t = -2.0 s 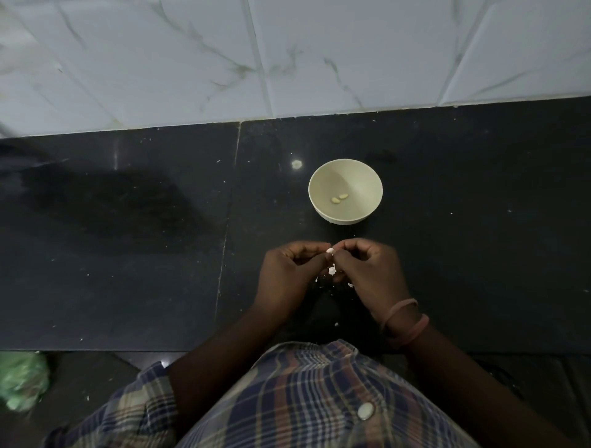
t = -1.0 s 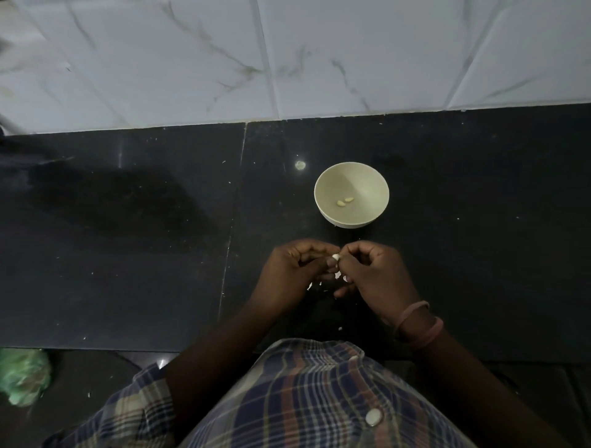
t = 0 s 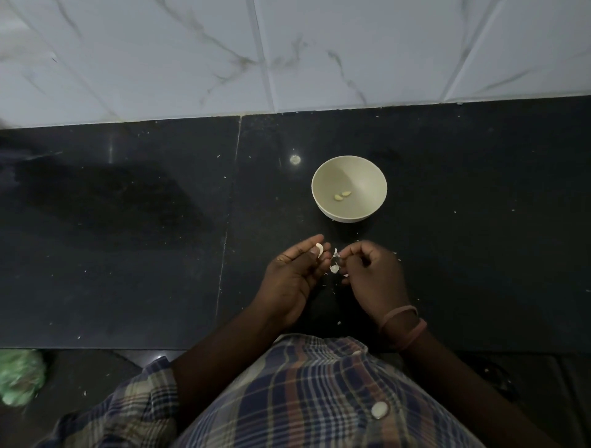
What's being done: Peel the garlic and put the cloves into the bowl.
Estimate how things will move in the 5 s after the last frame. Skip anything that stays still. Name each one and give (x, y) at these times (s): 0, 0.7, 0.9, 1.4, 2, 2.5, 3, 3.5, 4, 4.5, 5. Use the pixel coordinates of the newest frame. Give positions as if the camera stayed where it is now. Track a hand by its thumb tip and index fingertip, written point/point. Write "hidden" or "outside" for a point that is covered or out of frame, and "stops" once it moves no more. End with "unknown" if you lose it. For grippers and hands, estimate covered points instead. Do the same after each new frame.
small garlic clove: (319, 249) (327, 254) (323, 253) (325, 249) (332, 253) (333, 259) (323, 256) (322, 258) (320, 256) (322, 243) (324, 246)
left hand: (319, 252)/(324, 239) (322, 255)/(323, 250) (319, 255)/(319, 251) (322, 255)/(325, 248) (328, 260)/(337, 253) (331, 269)/(341, 262) (324, 268)/(327, 253) (321, 269)/(322, 256) (318, 263)/(320, 252) (321, 251)/(327, 241) (320, 254)/(328, 248)
right hand: (349, 255)/(340, 256) (335, 253)/(329, 250) (331, 256)/(329, 255) (330, 257)/(329, 256) (335, 259)/(336, 262) (343, 253)/(342, 256) (333, 251)/(335, 259) (326, 258)/(324, 264) (318, 258)/(319, 266) (320, 248)/(323, 254) (350, 249)/(346, 255)

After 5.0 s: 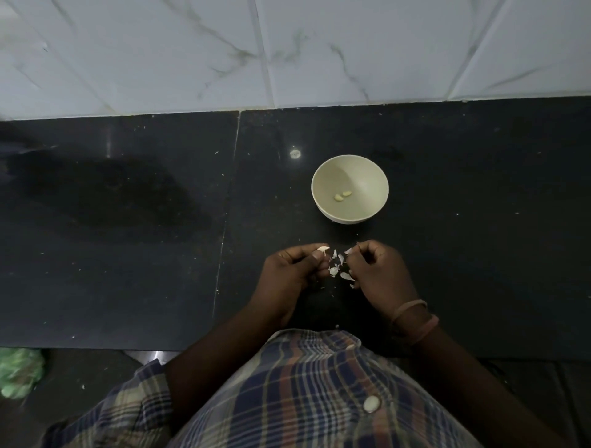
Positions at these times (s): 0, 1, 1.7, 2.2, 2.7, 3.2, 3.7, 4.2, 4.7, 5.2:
small garlic clove: (323, 248) (316, 257) (319, 255) (322, 244) (327, 245) (328, 250) (323, 249) (306, 249) (309, 246) (314, 251)
left hand: (319, 256)/(327, 251) (312, 266)/(319, 261) (313, 259)/(322, 254) (318, 250)/(322, 242) (323, 251)/(333, 247) (318, 252)/(322, 240) (316, 251)/(322, 246) (303, 248)/(309, 247) (302, 250)/(306, 245) (308, 255)/(310, 252)
right hand: (349, 252)/(346, 258) (345, 253)/(342, 254) (322, 254)/(322, 254) (322, 247)/(325, 246) (329, 245)/(329, 247) (331, 251)/(325, 257) (329, 251)/(325, 258) (332, 253)/(326, 256) (322, 250)/(328, 261) (318, 255)/(317, 254)

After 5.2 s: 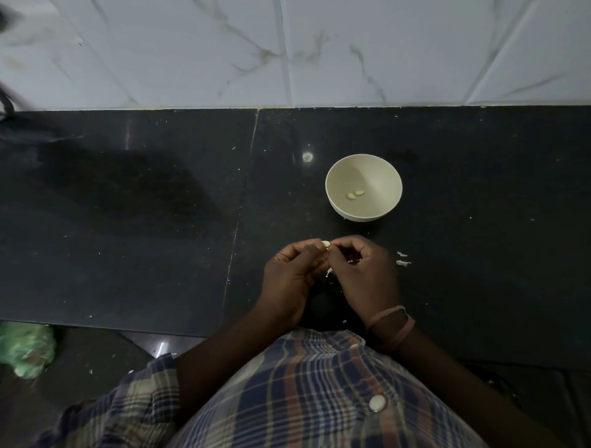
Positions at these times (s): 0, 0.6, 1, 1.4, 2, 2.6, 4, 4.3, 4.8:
left hand: (321, 247)/(323, 245) (328, 251)/(330, 244) (329, 251)/(334, 245) (327, 249)/(328, 231) (330, 248)/(333, 240) (317, 240)/(321, 233) (322, 248)/(323, 245) (324, 244)/(325, 240) (329, 247)/(332, 240)
right hand: (330, 248)/(329, 247) (334, 248)/(331, 255) (338, 247)/(335, 252) (336, 245)/(336, 250) (341, 243)/(337, 246) (349, 236)/(339, 247) (328, 249)/(328, 250) stops

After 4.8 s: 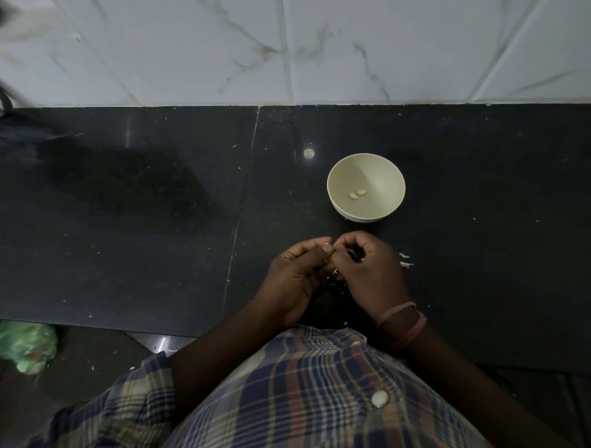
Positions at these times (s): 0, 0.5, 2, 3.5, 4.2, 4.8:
small garlic clove: (330, 245) (324, 245) (318, 240) (317, 244) (324, 245) (329, 240)
left hand: (331, 250)/(334, 242) (325, 253)/(328, 237) (319, 250)/(320, 235) (316, 252)/(316, 242) (322, 249)/(323, 241) (324, 245)/(327, 235)
right hand: (331, 246)/(334, 251) (345, 245)/(336, 243) (332, 247)/(329, 242) (323, 245)/(322, 242) (329, 246)/(326, 250) (329, 241)/(332, 246)

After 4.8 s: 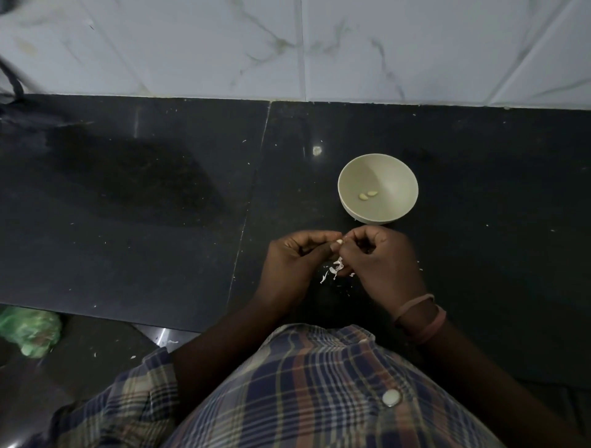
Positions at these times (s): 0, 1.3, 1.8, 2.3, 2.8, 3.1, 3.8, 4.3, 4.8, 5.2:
small garlic clove: (339, 242) (346, 246) (332, 237) (329, 231) (333, 226) (337, 230) (338, 237) (330, 239) stops
left hand: (334, 247)/(338, 236) (344, 252)/(348, 242) (329, 241)/(334, 232) (325, 235)/(330, 226) (328, 231)/(332, 223) (334, 234)/(336, 227) (333, 241)/(339, 234) (327, 242)/(334, 230) (326, 244)/(330, 229) (324, 246)/(324, 232)
right hand: (339, 243)/(342, 248) (349, 248)/(345, 254) (347, 239)/(341, 247) (357, 226)/(361, 251) (344, 227)/(341, 228) (343, 235)/(342, 237) (342, 241)/(343, 247) (360, 238)/(349, 243) (352, 245)/(341, 235) (357, 249)/(340, 246)

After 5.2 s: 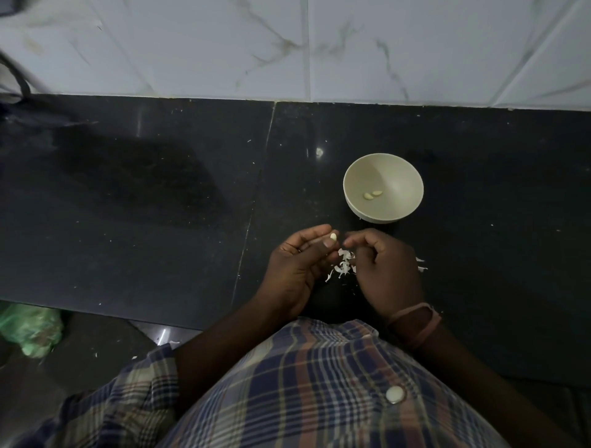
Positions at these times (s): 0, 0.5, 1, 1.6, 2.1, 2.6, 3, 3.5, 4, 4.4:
right hand: (364, 247)/(346, 244) (359, 246)/(350, 231) (339, 242)/(338, 243) (341, 243)/(338, 231) (342, 247)/(337, 243) (343, 251)/(343, 258) (341, 251)/(343, 248) (337, 251)/(338, 243) (341, 246)/(338, 244) (357, 237)/(351, 233)

